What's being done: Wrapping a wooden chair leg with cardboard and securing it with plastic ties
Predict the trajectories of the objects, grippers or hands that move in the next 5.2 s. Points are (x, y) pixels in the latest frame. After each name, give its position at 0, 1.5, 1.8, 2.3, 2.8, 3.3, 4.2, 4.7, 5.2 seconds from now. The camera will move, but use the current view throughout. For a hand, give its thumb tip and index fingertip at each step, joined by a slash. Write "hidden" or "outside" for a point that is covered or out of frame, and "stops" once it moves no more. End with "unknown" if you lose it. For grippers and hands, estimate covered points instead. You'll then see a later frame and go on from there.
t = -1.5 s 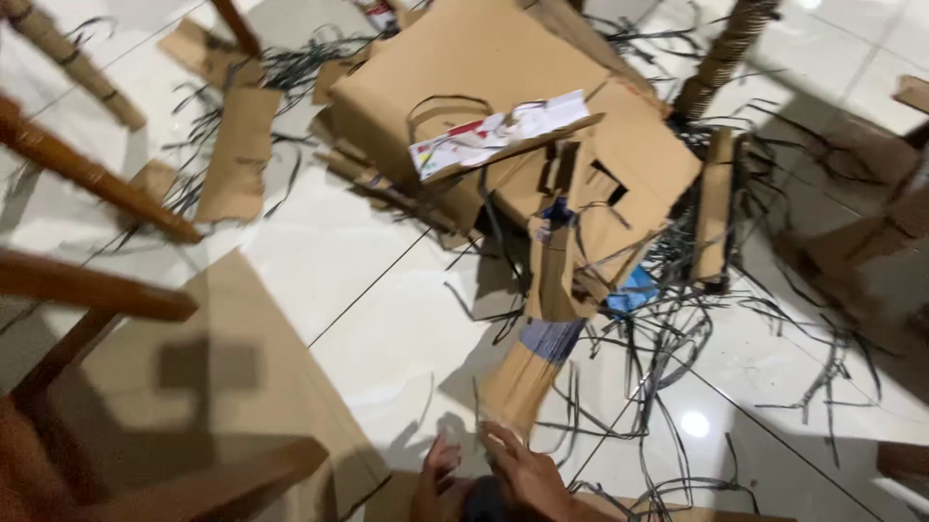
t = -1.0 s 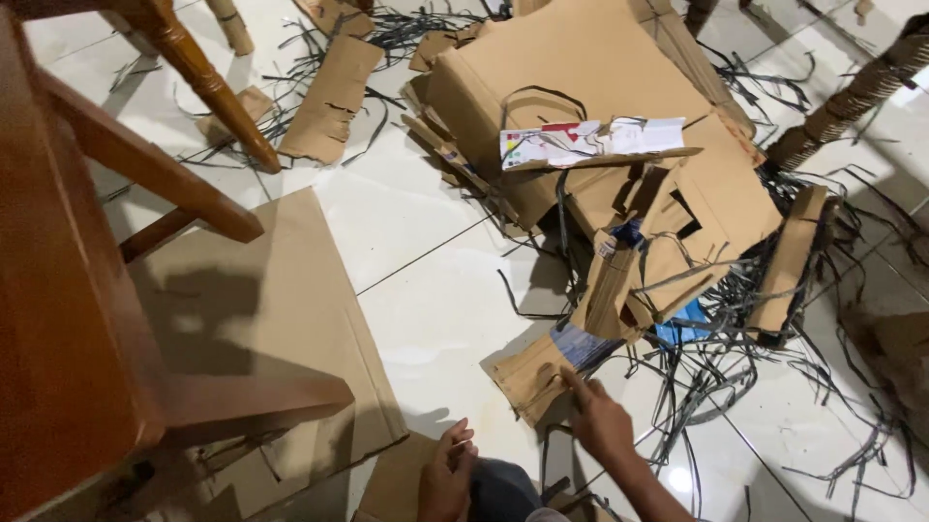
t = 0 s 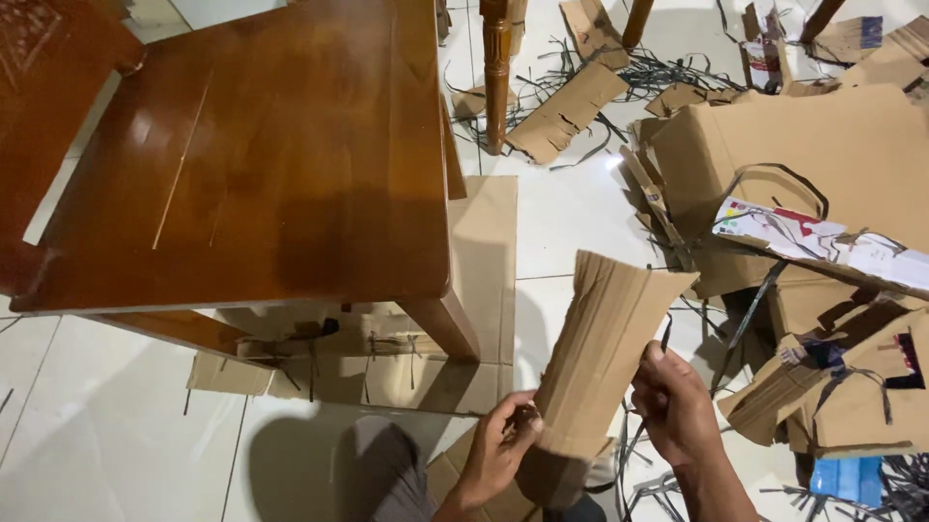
folded cardboard piece with blue tape: (595, 370) (449, 336) (451, 335) (458, 338) (465, 344) (456, 386) (392, 421) (393, 424) (401, 391)
long black plastic tie: hidden hidden hidden hidden hidden hidden hidden (555, 383) (649, 329)
left hand: (540, 421)/(540, 395) (447, 371)/(449, 360) (458, 377)/(444, 357) (463, 402)/(477, 393) (429, 380)/(436, 376) (423, 398)/(412, 372) (353, 405)/(376, 366) (363, 407)/(393, 364) (446, 406)/(405, 370)
right hand: (652, 350)/(662, 378) (448, 352)/(470, 301) (439, 347)/(459, 317) (437, 351)/(454, 325) (460, 350)/(469, 307) (482, 401)/(485, 407) (517, 504)/(534, 509) (755, 326)/(736, 371) (805, 246)/(802, 223)

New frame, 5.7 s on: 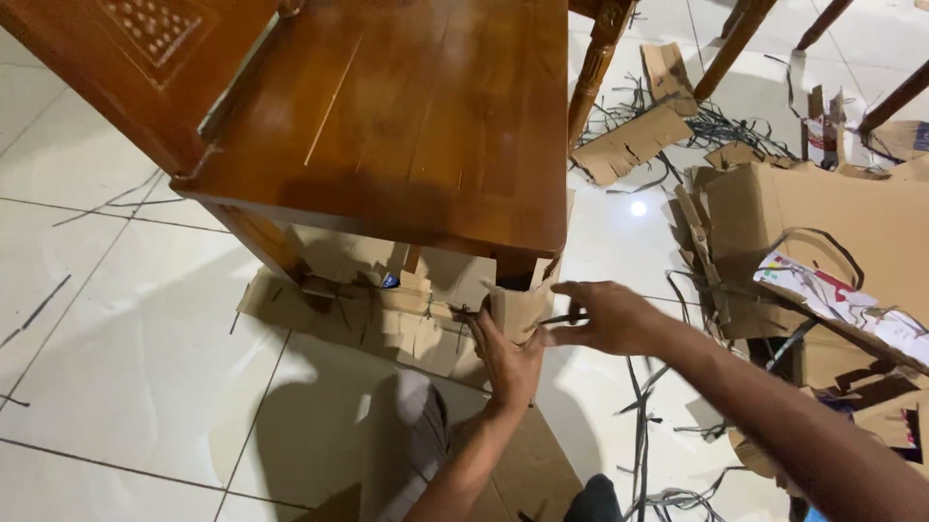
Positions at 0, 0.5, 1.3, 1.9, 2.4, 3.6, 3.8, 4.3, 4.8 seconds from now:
folded cardboard piece with blue tape: (520, 309) (515, 290) (509, 287) (505, 286) (453, 317) stops
wooden chair with carved backrest: (399, 116) (399, 116) (399, 116) (400, 112) (384, 134) (379, 148) (378, 137) (383, 141) (371, 130)
short black plastic tie: (563, 319) (591, 373) (519, 334) (498, 321) (539, 379) (599, 319) (568, 326) (487, 330) (470, 335)
left hand: (537, 336)/(490, 307) (533, 326)/(482, 290) (490, 263)/(490, 251) (484, 280)/(493, 272) (447, 373)/(429, 353) (486, 321)/(441, 292) (481, 331)/(441, 302) (475, 338)/(481, 338) (469, 321)/(449, 303)
right hand: (552, 338)/(555, 294) (508, 312)/(536, 284) (506, 307)/(536, 281) (504, 300)/(530, 270) (468, 331)/(477, 303) (566, 258)/(559, 253) (530, 280)/(521, 266) (445, 338)/(459, 309) (453, 341)/(439, 315)

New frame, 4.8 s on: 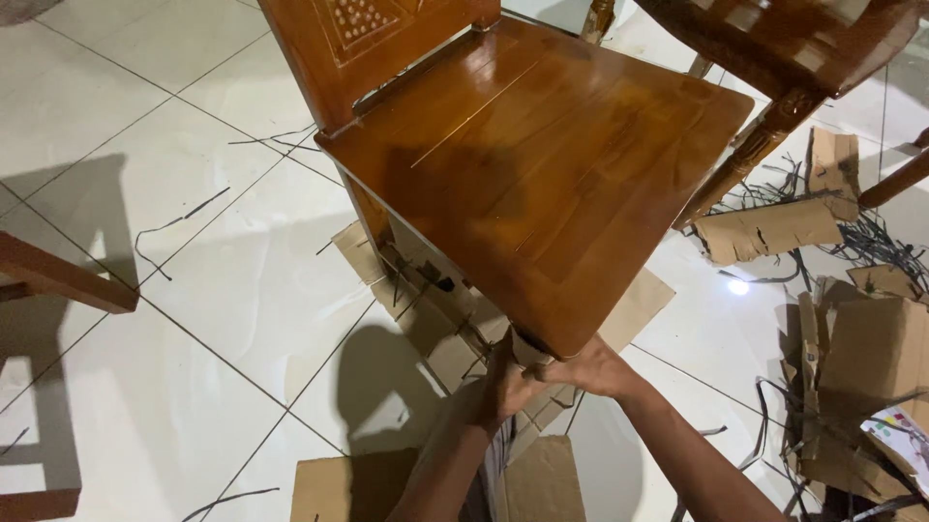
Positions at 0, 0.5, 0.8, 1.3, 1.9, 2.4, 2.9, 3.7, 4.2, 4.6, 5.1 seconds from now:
short black plastic tie: (543, 374) (525, 376) (514, 364) (542, 384) (554, 404) (565, 383) (545, 390) (532, 384) (535, 390) (534, 388) (541, 385)
left hand: (546, 359)/(531, 335) (499, 345)/(491, 323) (498, 347)/(497, 351) (518, 377)/(521, 358) (530, 393)/(534, 394) (538, 399)/(540, 409) (538, 407)/(545, 408) (515, 387)/(534, 388) (531, 383)/(549, 377) (539, 395)/(532, 404) (536, 385)/(547, 384)
right hand: (527, 374)/(522, 346) (516, 366)/(519, 346) (522, 361)/(524, 329) (531, 366)/(569, 333) (556, 369)/(554, 349) (571, 369)/(558, 368) (558, 389)/(546, 381) (538, 396)/(530, 394) (543, 402)/(537, 409) (542, 410)/(542, 402) (548, 410)/(547, 407)

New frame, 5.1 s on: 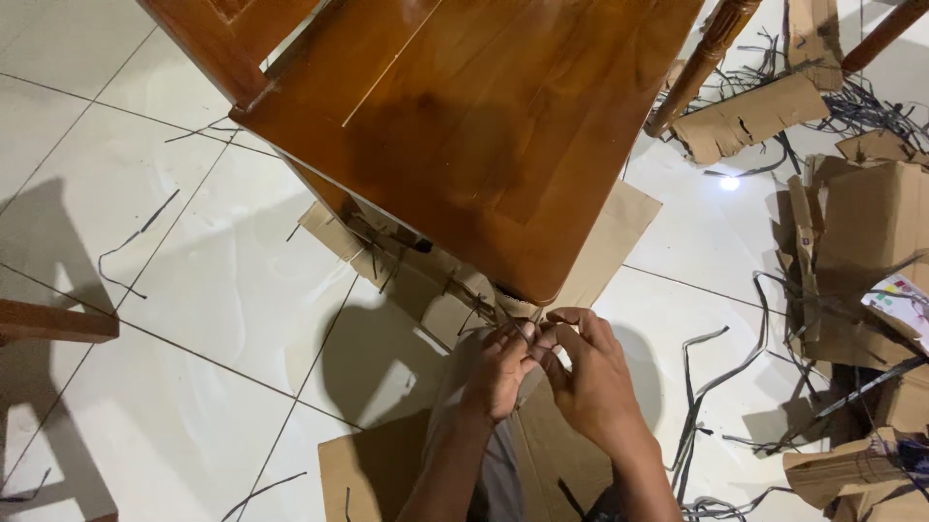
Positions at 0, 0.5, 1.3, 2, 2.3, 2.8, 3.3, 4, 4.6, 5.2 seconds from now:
short black plastic tie: (534, 328) (537, 345) (533, 340) (523, 324) (522, 320) (522, 315) (519, 309) (517, 321) (526, 327) (530, 318)
left hand: (530, 328)/(541, 325) (517, 326)/(523, 333) (521, 326)/(525, 329) (504, 340)/(514, 320) (503, 321)/(507, 321) (509, 315)/(507, 314) (507, 315)/(506, 314) (496, 321)/(499, 321) (518, 345)/(521, 347) (518, 327)/(528, 324)
right hand: (544, 352)/(542, 349) (565, 366)/(559, 370) (579, 360)/(576, 344) (533, 334)/(527, 333) (537, 333)/(528, 336) (541, 327)/(534, 338) (540, 311)/(544, 308) (535, 335)/(532, 329) (539, 337)/(533, 330) (534, 330)/(540, 343)

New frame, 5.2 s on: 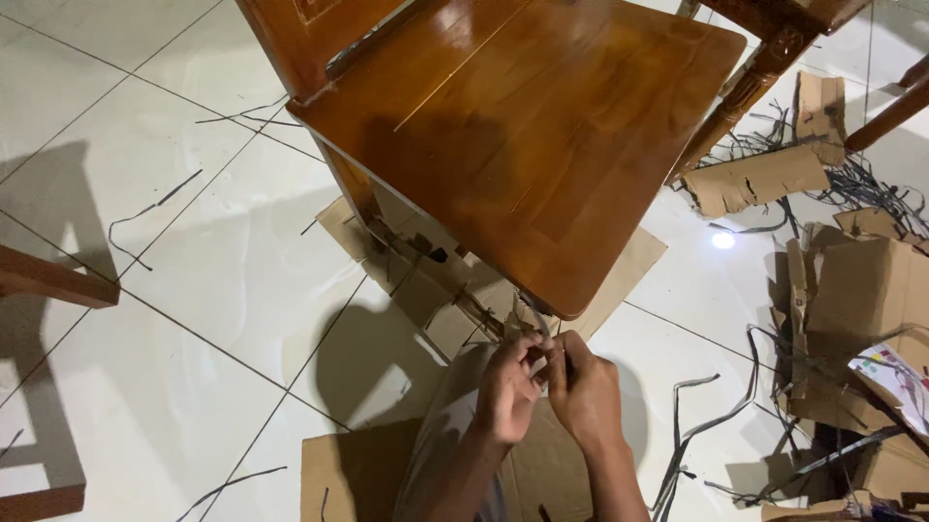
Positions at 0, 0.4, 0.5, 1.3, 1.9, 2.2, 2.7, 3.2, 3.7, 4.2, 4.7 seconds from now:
left hand: (531, 343)/(540, 342) (533, 354)/(538, 347) (527, 354)/(528, 352) (475, 315)/(489, 332) (482, 299)/(491, 327) (500, 288)/(497, 312) (502, 307)/(503, 329) (499, 323)/(504, 337) (519, 350)/(524, 356) (529, 334)/(534, 335) (535, 334)/(534, 334)
right hand: (549, 347)/(552, 360) (547, 357)/(552, 369) (547, 358)/(550, 369) (579, 345)/(568, 356) (618, 293)/(611, 318) (595, 274)/(588, 285) (596, 279)/(591, 289) (549, 346)/(550, 341) (537, 350)/(534, 339) (545, 349)/(538, 342) (549, 353)/(542, 346)

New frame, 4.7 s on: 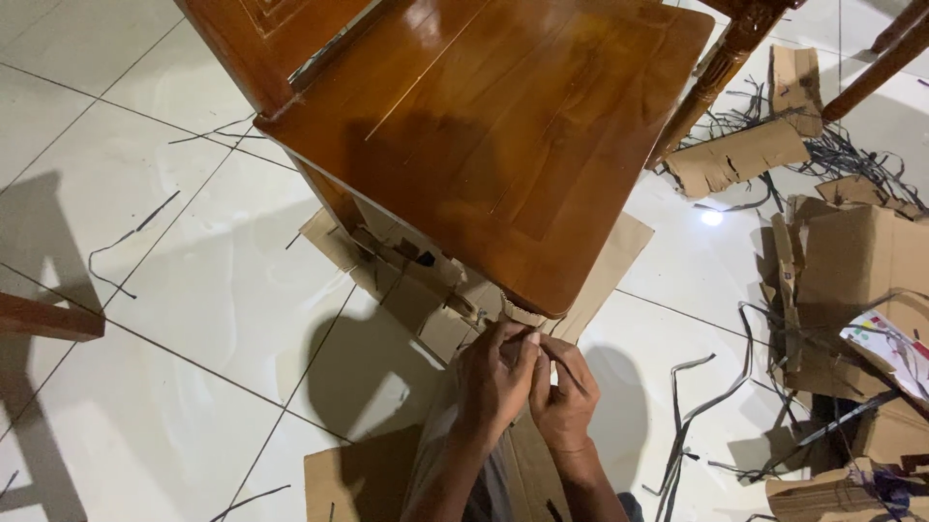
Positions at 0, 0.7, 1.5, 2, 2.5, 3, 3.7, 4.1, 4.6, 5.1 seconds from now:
short black plastic tie: (537, 334) (556, 347) (557, 341) (540, 331) (534, 335) (526, 336) (529, 333) (529, 338) (515, 336) (515, 336)
left hand: (529, 335)/(528, 335) (529, 332)/(527, 349) (529, 332)/(533, 351) (528, 355)/(536, 340) (526, 351)/(526, 337) (513, 331)/(513, 336) (521, 324)/(517, 326) (511, 322)/(509, 323) (490, 326)/(477, 298) (548, 333)/(511, 296)
right hand: (544, 353)/(537, 346) (544, 351)/(538, 349) (541, 350)/(537, 361) (544, 349)/(536, 339) (542, 347)/(532, 350) (536, 347)/(532, 346) (540, 342)/(536, 366) (546, 340)/(550, 378) (523, 355)/(551, 318) (514, 342)/(519, 328)

